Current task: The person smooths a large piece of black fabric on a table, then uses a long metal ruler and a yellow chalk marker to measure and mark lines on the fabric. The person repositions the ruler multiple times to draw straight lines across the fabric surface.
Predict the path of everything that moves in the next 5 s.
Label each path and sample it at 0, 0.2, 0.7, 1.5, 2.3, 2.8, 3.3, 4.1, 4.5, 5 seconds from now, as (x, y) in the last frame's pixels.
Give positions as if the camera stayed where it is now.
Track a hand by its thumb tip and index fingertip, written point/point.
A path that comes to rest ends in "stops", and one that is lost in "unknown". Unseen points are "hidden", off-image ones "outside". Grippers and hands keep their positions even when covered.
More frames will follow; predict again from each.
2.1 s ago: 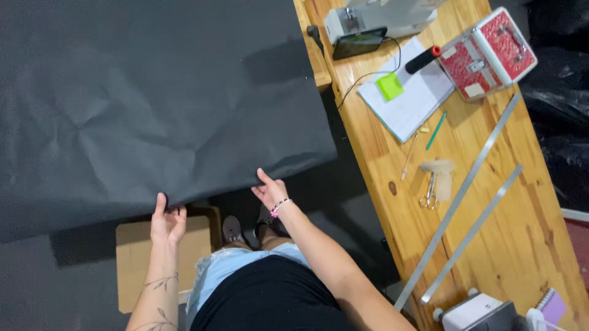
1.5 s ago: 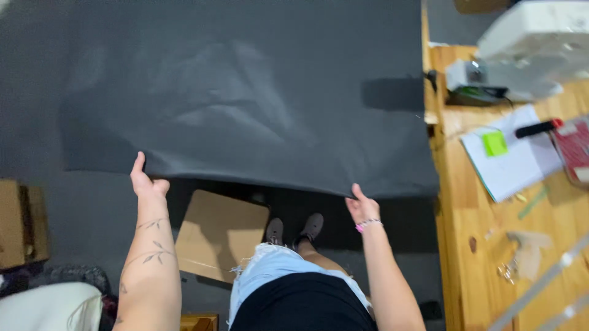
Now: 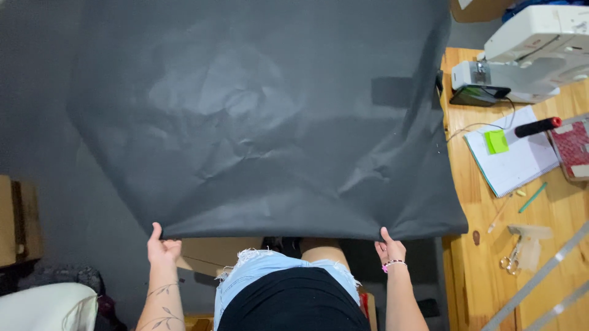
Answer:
large black fabric: (262, 115) (255, 114) (269, 60) stops
left hand: (155, 218)/(164, 224) (147, 222)/(154, 220) (170, 232)/(172, 236) (271, 144)/(269, 145) (327, 143)/(327, 144) (327, 140)/(327, 141) (280, 89)/(281, 89) (322, 10)/outside (323, 9)/outside (321, 7)/outside
right hand: (381, 228)/(387, 235) (381, 227)/(386, 236) (376, 232)/(375, 233) (458, 223)/(461, 222) (485, 215)/(488, 217) (485, 226)/(484, 225) (382, 94)/(380, 94) (326, 38)/(321, 37) (359, 21)/(358, 17) outside

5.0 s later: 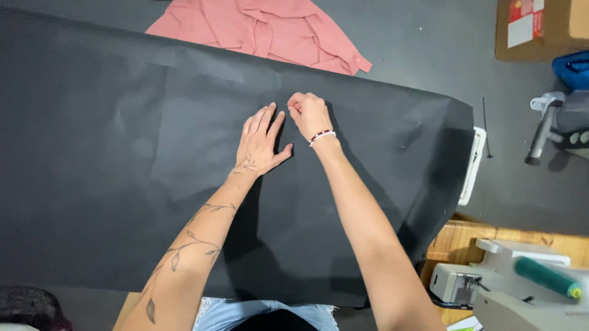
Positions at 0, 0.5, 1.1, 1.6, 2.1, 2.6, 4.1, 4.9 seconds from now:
left hand: (291, 146)/(283, 113) (291, 144)/(270, 105) (289, 145)/(276, 109) (283, 147)/(276, 108) (289, 152)/(282, 112) (360, 172)/(362, 138) (394, 156)/(407, 136) (397, 163)/(415, 137)
right hand: (291, 109)/(290, 107) (293, 108)/(291, 107) (286, 109)/(284, 106) (283, 132)/(286, 123) (280, 126)/(282, 117) (407, 141)/(405, 135) (412, 135)/(412, 136) (430, 148)/(443, 141)

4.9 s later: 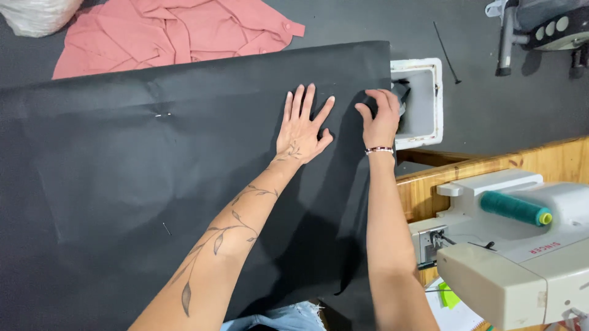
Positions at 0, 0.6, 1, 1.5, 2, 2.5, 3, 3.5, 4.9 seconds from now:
left hand: (326, 131)/(333, 97) (334, 141)/(333, 95) (315, 117)/(309, 83) (142, 171)/(104, 154) (103, 208)/(64, 194) (102, 187)/(72, 161) (12, 178)/outside (16, 171)/outside (17, 175)/outside
right hand: (357, 103)/(368, 91) (332, 116)/(332, 109) (381, 146)/(376, 141) (330, 171)/(324, 166) (276, 183)/(273, 180) (105, 168)/(101, 165) (78, 130)/(75, 128) (66, 125)/(66, 123) (176, 211)/(181, 195)

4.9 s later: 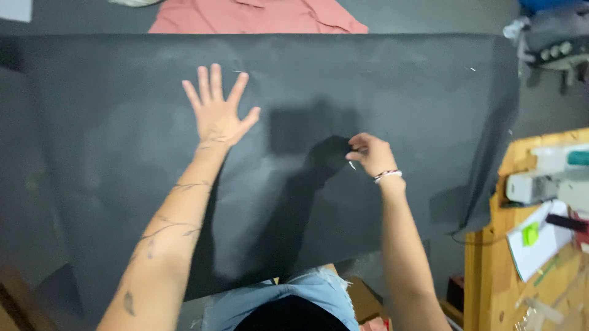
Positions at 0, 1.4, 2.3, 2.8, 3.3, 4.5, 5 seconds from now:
left hand: (257, 111)/(245, 75) (99, 97)/(71, 77) (99, 101)/(68, 80) (105, 108)/(68, 77) (110, 103)/(69, 70) (238, 214)/(222, 188) (226, 208)/(211, 183)
right hand: (347, 157)/(351, 144) (111, 74)/(112, 73) (109, 70)/(109, 71) (94, 74)/(100, 53) (210, 131)/(213, 129) (360, 187)/(364, 180) (362, 184)/(382, 172)

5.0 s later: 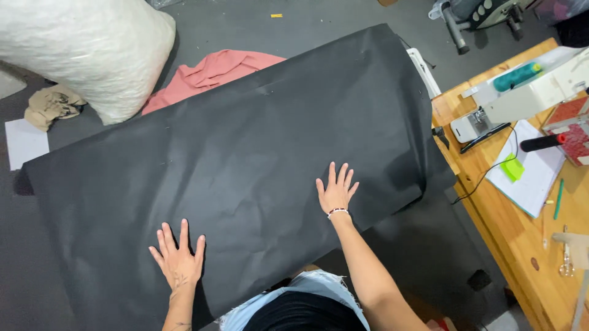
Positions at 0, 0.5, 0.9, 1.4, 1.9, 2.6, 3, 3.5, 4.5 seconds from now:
large black fabric: (239, 179) (231, 180) (233, 173) (235, 178) (237, 184) (256, 196) (252, 195) (269, 171) (255, 183)
left hand: (202, 239)/(183, 221) (171, 236)/(154, 218) (143, 209)/(124, 192) (145, 233)/(118, 220) (158, 243)/(132, 229) (192, 293)/(165, 293) (144, 309)/(127, 320) (69, 225)/(73, 230) (29, 175)/(27, 183)
right hand: (319, 180)/(333, 164) (291, 182)/(310, 165) (265, 152)/(279, 135) (303, 191)/(312, 177) (321, 215)/(329, 197) (380, 206)/(381, 195) (370, 176)/(374, 164) (369, 166)/(382, 153) (378, 185)/(390, 169)

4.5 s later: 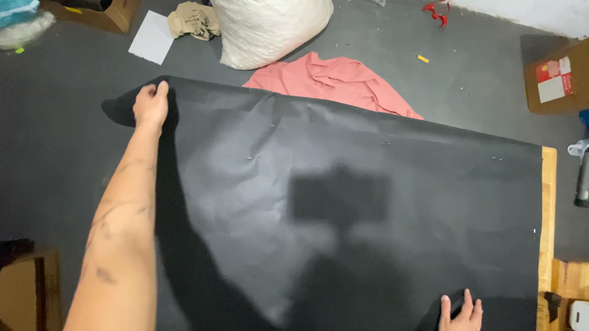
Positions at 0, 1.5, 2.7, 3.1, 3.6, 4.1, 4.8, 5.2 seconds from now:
large black fabric: (341, 221) outside stops
left hand: (163, 84)/(154, 86) (333, 224)/(324, 202) outside outside outside outside outside outside
right hand: (445, 297)/(469, 291) (449, 310)/(465, 297) outside outside outside outside outside outside

